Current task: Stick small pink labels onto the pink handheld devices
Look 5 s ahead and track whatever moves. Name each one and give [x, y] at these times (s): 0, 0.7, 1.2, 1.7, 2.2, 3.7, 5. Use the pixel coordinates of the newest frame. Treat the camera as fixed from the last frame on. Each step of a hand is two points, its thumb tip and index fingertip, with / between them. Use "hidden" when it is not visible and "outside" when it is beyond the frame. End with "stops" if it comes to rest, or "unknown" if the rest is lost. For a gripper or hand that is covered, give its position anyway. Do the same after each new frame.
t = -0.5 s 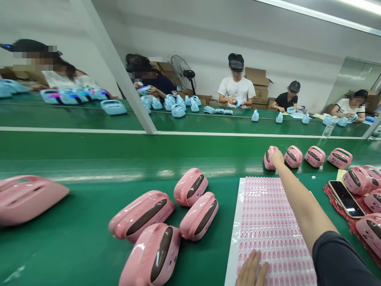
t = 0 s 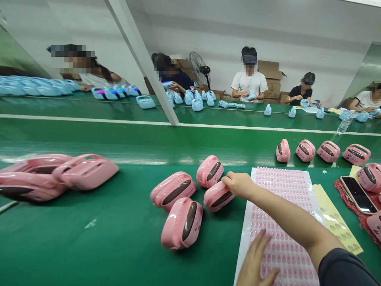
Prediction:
pink handheld device: [219, 195] [265, 232] [264, 230] [278, 228] [277, 227] [260, 226] [252, 229]
left hand: [273, 269]/[268, 238] [247, 235]/[256, 217] [242, 228]/[254, 211] [269, 220]/[262, 206] [273, 221]/[263, 211] [244, 225]/[249, 205] [235, 228]/[246, 209]
right hand: [225, 186]/[221, 187] [322, 200]/[320, 198] [328, 200]/[326, 206] [284, 224]/[286, 229] [288, 234]/[280, 233] [340, 207]/[338, 207] outside

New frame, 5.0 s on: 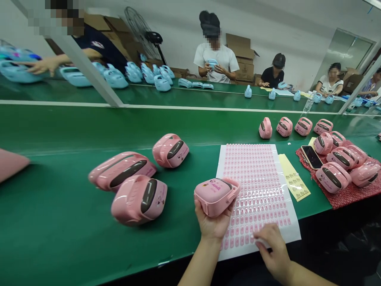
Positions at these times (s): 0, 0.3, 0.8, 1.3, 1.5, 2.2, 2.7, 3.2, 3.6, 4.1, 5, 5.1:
pink handheld device: [215, 196] [228, 201] [230, 203] [229, 204] [229, 204] [228, 204] [227, 206] [229, 209] [221, 207] [211, 206] [245, 227] [245, 228]
left hand: [198, 198]/[212, 182] [212, 199]/[228, 188] [218, 201]/[234, 188] [219, 203]/[234, 189] [218, 203]/[231, 190] [216, 203]/[231, 189] [218, 205]/[236, 190] [220, 208]/[239, 190] [209, 208]/[226, 190] [196, 207]/[212, 189] [248, 250]/[244, 206] [249, 251]/[244, 208]
right hand: [259, 237]/[253, 230] [244, 205]/[244, 191] [242, 201]/[243, 192] [244, 202]/[241, 201] [241, 203]/[243, 197] [243, 200]/[243, 200] [249, 208]/[246, 192] [250, 213]/[243, 203] [252, 224]/[244, 206] [257, 245]/[247, 237] [253, 223]/[251, 192] [254, 226]/[249, 194]

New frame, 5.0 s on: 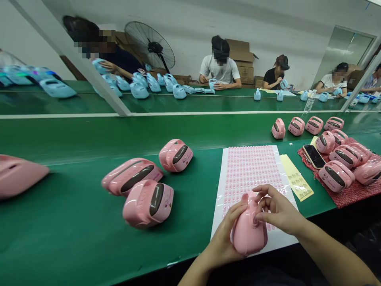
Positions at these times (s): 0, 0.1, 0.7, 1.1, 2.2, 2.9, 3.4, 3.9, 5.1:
pink handheld device: [249, 228] [250, 229] [250, 229] [243, 231] [259, 128] stops
pink handheld device: [148, 203] [148, 203] [148, 203] [148, 203] [148, 203] [171, 194] [190, 196] [209, 199] [246, 190]
left hand: [252, 250]/[247, 207] [253, 251]/[247, 209] [252, 251]/[247, 209] [236, 263]/[235, 202] unknown
right hand: [256, 223]/[253, 193] [257, 226]/[251, 195] [257, 221]/[249, 192] [252, 205]/[248, 195] [257, 149]/[258, 140] [223, 208]/[218, 186] [287, 173]/[286, 167] [298, 175]/[297, 176] [257, 183]/[260, 186]

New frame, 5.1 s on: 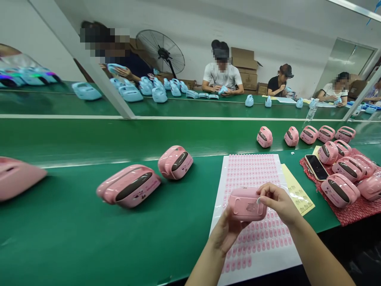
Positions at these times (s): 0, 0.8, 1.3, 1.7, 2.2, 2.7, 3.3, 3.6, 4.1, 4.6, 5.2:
pink handheld device: [247, 204] [238, 206] [222, 205] [223, 206] [237, 214] [228, 206] [233, 210] [238, 216] [238, 216] [238, 220] [235, 224]
left hand: [234, 202]/[243, 193] [221, 205]/[229, 191] [204, 205]/[216, 192] [210, 208]/[216, 193] [217, 221]/[223, 202] [212, 210]/[224, 190] [214, 213]/[226, 197] [220, 217]/[236, 203] [221, 217]/[241, 206] [222, 221]/[246, 204] [215, 223]/[232, 211]
right hand: [259, 197]/[262, 200] [276, 190]/[272, 190] [299, 180]/[301, 184] [293, 175]/[294, 179] [261, 194]/[258, 193] [256, 261]/[247, 250] [259, 226]/[261, 212] [256, 210]/[264, 198] [255, 211]/[259, 202] [256, 219]/[255, 203] [258, 214]/[258, 199]

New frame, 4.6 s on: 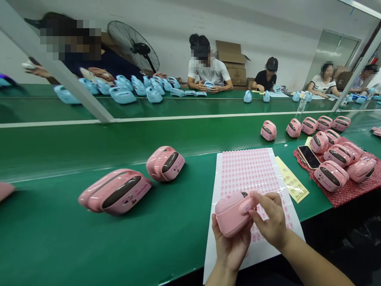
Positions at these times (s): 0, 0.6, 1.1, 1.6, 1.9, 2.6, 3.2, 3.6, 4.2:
pink handheld device: [235, 213] [231, 218] [205, 215] [237, 223] [245, 227] [243, 228] [242, 226] [241, 227] [244, 228]
left hand: [218, 216]/[242, 197] [212, 219]/[228, 205] [186, 227]/[199, 201] [239, 244]/[227, 205] [246, 244]/[243, 209] [243, 240]/[240, 207] [242, 239]/[239, 208] [243, 239]/[239, 207] [246, 244]/[240, 210]
right hand: [252, 210]/[251, 195] [254, 205]/[254, 192] [252, 256]/[238, 257] [258, 209]/[259, 198] [252, 219]/[247, 205] [250, 220]/[237, 212] [246, 222]/[238, 209] [247, 221]/[240, 214] [244, 213]/[246, 189]

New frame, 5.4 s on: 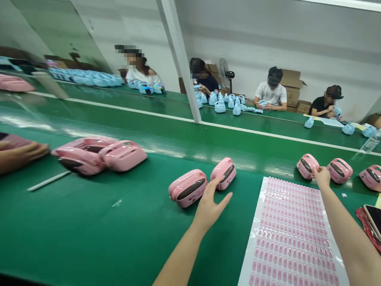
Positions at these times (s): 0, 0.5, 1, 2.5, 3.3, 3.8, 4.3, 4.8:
pink handheld device: [308, 166] [322, 170] stops
pink handheld device: [224, 173] [244, 195] [282, 260] [278, 266] [282, 281] outside outside outside
left hand: [228, 191]/[223, 177] [248, 183]/[243, 174] outside/[276, 210] [260, 260]/[279, 248] outside/[275, 255] outside/[288, 262] outside/[287, 260] outside/[294, 273]
right hand: [309, 162]/[309, 160] [290, 200]/[290, 189] [276, 240]/[275, 248] [307, 278]/[315, 262] [321, 264]/[317, 248] outside/[293, 269] outside/[288, 267] [294, 268]/[286, 226]

